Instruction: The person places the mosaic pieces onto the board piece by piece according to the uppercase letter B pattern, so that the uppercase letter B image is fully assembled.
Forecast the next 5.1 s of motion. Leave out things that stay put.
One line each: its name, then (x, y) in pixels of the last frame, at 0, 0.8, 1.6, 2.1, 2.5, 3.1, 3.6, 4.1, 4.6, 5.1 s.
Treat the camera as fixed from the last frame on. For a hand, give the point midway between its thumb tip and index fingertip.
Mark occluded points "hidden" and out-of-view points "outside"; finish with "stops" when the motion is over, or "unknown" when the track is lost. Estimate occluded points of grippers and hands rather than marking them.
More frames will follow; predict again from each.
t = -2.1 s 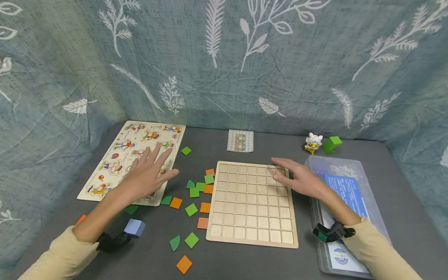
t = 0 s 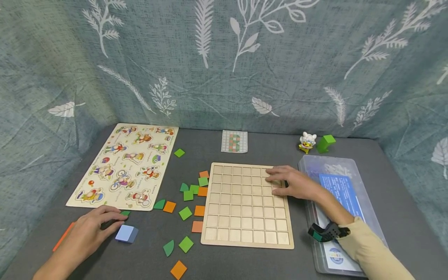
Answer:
dark green quarter-circle tile: (125, 213) (202, 198) (258, 182) stops
left hand: (120, 220) (192, 198) (246, 183) (246, 185) (245, 188) (214, 186) (162, 206) (165, 212) (165, 210) (166, 206)

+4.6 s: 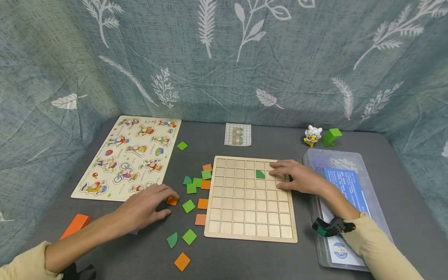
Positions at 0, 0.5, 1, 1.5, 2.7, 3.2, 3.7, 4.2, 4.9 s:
orange square tile: (172, 201) (174, 200) (182, 190) (255, 188) (261, 184) stops
left hand: (168, 204) (170, 200) (180, 191) (248, 188) (252, 186) (219, 164) (177, 145) stops

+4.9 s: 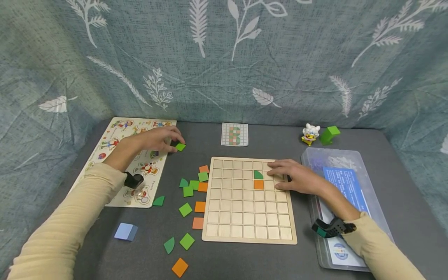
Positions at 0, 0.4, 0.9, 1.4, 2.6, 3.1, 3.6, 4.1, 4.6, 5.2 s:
light green square tile: (181, 146) (181, 145) (247, 177) stops
light green square tile: (188, 191) (188, 191) (188, 191) (188, 191) (188, 191) (186, 194) (184, 196) (199, 187) (237, 185) (238, 184)
left hand: (174, 149) (176, 148) (238, 177) (241, 175) (214, 169) (182, 196) (178, 197) (198, 188) (229, 185) (228, 186)

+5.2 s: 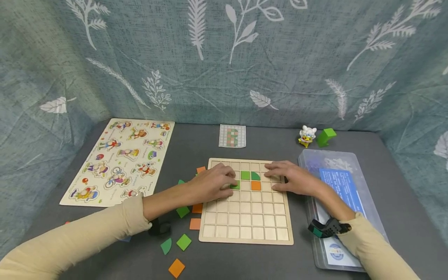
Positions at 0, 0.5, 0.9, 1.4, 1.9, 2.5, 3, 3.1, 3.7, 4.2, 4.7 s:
light green square tile: (201, 178) (201, 178) (201, 178) (200, 178) (207, 169) (240, 193) (246, 196) stops
left hand: (226, 187) (194, 165) (193, 175) (192, 176) (199, 169) (232, 193) (238, 197) (238, 197) (238, 197) (231, 198) (229, 204)

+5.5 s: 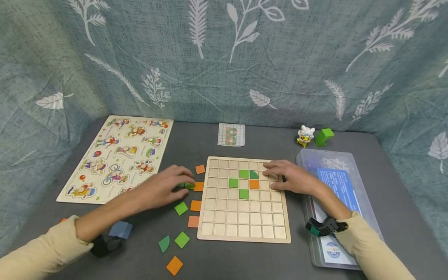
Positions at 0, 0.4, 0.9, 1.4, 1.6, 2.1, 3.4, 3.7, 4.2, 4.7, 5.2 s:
dark green quarter-circle tile: (181, 185) (181, 185) (180, 182) (182, 175) (207, 174) (252, 189) (255, 195) stops
left hand: (186, 187) (176, 183) (178, 182) (179, 177) (201, 176) (245, 192) (248, 200) (245, 200) (247, 198) (241, 201) (173, 203)

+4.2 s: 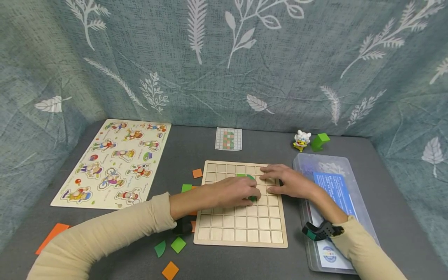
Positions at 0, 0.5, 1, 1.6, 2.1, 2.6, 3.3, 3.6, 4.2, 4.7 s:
orange square tile: (170, 271) (170, 271) (170, 271) (170, 271) (170, 271) (171, 270) (171, 252) (182, 239) (237, 211) (242, 209)
left hand: (244, 201) (238, 204) (169, 207) (156, 225) (167, 264) (166, 271) (165, 254) (177, 240) (228, 211) (233, 209)

